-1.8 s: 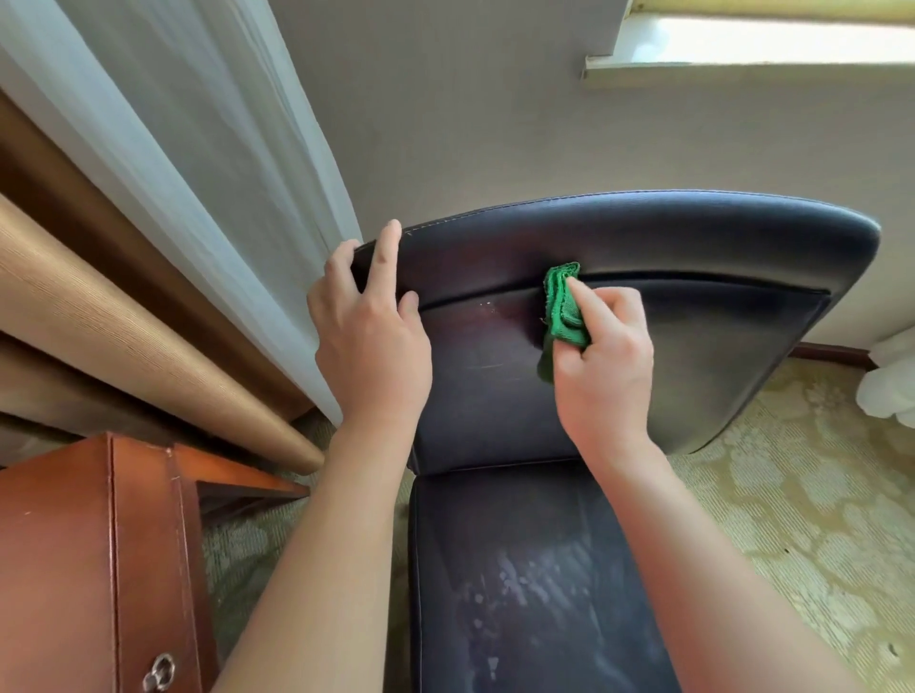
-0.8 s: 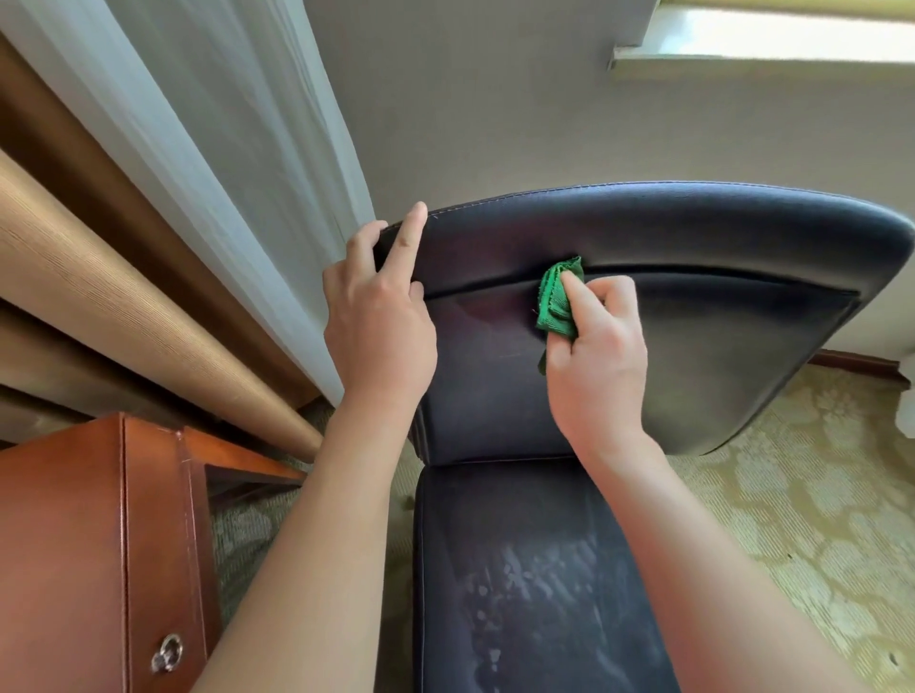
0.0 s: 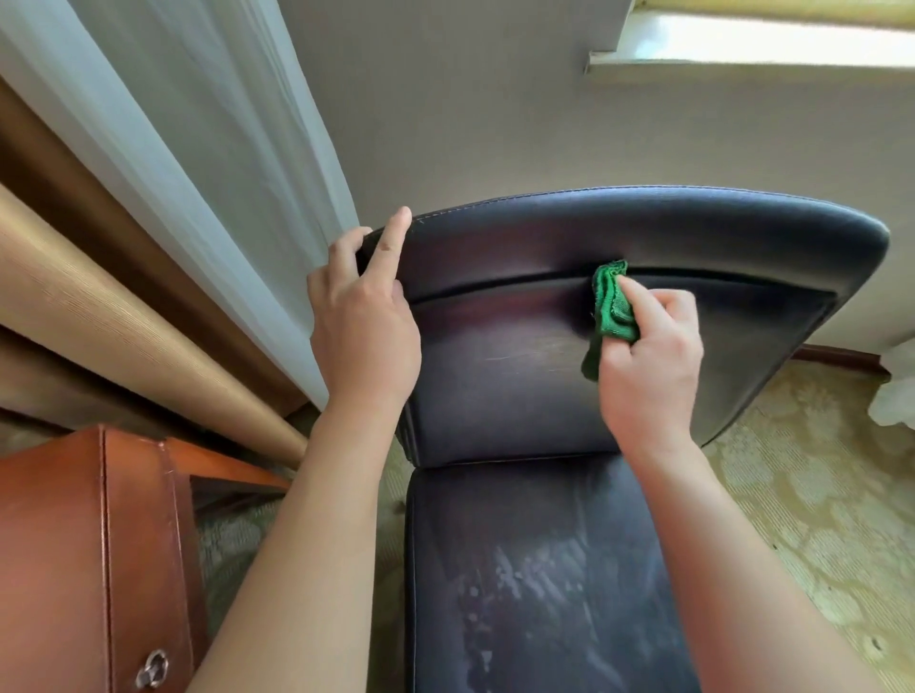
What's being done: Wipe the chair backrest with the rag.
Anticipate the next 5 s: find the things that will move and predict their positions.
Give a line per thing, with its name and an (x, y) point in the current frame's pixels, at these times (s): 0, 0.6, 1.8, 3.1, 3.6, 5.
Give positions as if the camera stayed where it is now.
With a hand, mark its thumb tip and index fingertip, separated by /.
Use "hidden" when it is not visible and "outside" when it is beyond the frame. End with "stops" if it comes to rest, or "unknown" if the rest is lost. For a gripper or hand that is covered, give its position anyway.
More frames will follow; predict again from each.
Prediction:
green rag: (610, 310) (488, 325) (461, 402) (460, 383) (626, 417) (555, 412)
left hand: (382, 284)/(399, 207) (392, 286)/(398, 207) (414, 346)/(379, 271) (406, 343)/(375, 269) (501, 372)/(501, 305) (495, 372)/(525, 309)
right hand: (619, 330)/(619, 276) (500, 348)/(478, 296) (486, 428)/(455, 385) (495, 400)/(457, 363) (651, 446)/(631, 394) (576, 432)/(553, 387)

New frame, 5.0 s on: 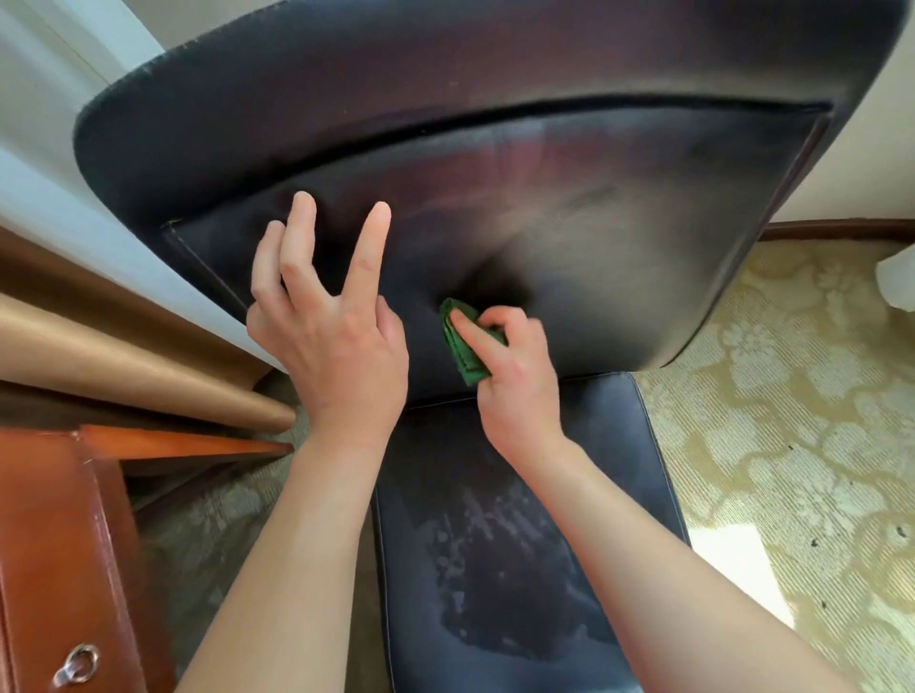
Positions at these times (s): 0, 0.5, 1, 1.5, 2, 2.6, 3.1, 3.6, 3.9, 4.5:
green rag: (467, 342) (577, 247) (441, 370) (607, 394) (480, 383) (396, 373) (363, 331) (396, 404) (378, 388) (596, 415)
left hand: (360, 301)/(368, 206) (359, 319)/(368, 211) (373, 338)/(366, 231) (388, 415)/(354, 352) (388, 428)/(350, 386) (353, 434)/(324, 394) (325, 434)/(298, 377) (328, 431)/(302, 372) (335, 424)/(308, 366) (416, 465)/(398, 432)
right hand: (498, 362)/(461, 311) (589, 298)/(598, 208) (479, 389)/(433, 337) (612, 417)/(623, 365) (491, 411)/(490, 357) (428, 394)/(391, 346) (405, 353)/(351, 305) (437, 426)/(384, 384) (417, 403)/(365, 363) (604, 431)/(602, 404)

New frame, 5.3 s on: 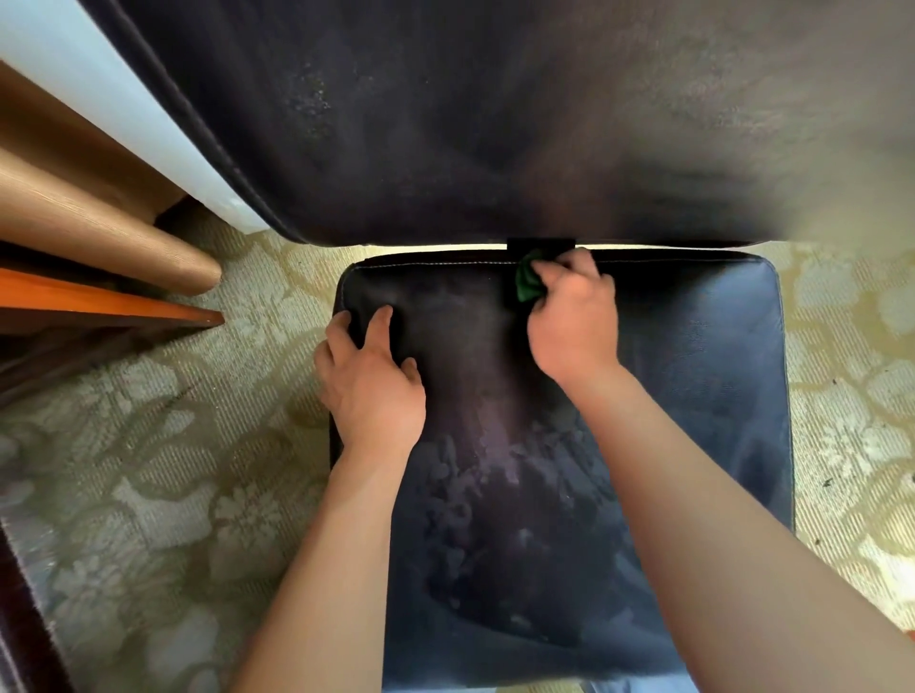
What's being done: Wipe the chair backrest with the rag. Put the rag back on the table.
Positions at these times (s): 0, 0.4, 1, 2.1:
green rag: (529, 279) (438, 353) (541, 455) hidden
left hand: (405, 356)/(379, 304) (400, 371)/(379, 308) (513, 458)/(519, 425) unknown
right hand: (558, 297)/(536, 268) (467, 364)/(431, 339) (551, 441)/(541, 416) unknown

